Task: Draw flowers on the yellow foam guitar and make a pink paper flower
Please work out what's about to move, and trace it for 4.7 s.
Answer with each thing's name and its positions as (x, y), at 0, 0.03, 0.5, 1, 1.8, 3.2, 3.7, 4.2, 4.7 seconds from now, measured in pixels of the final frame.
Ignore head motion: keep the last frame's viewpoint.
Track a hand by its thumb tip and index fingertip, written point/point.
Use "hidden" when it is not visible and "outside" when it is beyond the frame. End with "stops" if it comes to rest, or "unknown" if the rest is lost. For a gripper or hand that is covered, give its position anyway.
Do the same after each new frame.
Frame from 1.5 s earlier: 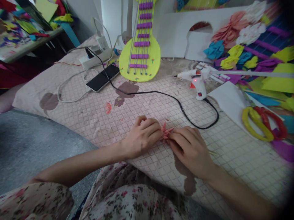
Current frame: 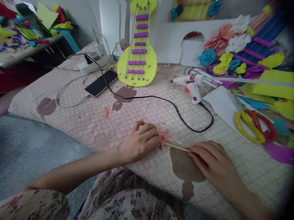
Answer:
thin wooden stick: (183, 149) (184, 149) (231, 134) (219, 122) stops
white hot glue gun: (192, 85) (192, 85) (192, 85) (192, 85) (218, 127) (199, 143) (200, 143) (201, 144) (208, 143)
right hand: (193, 154)/(190, 152) (195, 156)/(192, 153) (238, 145)/(234, 137) (204, 103)/(208, 93) (209, 137)/(211, 135) (197, 150)/(207, 152) (198, 150)/(207, 152) (199, 151)/(208, 153) (203, 152)/(207, 152)

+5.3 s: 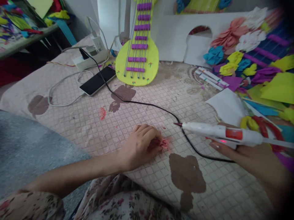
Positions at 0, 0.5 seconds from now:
white hot glue gun: (223, 134) (203, 91)
left hand: (160, 146)/(161, 142) (162, 146)/(167, 139)
right hand: (209, 143)/(212, 141) (195, 100)/(196, 100)

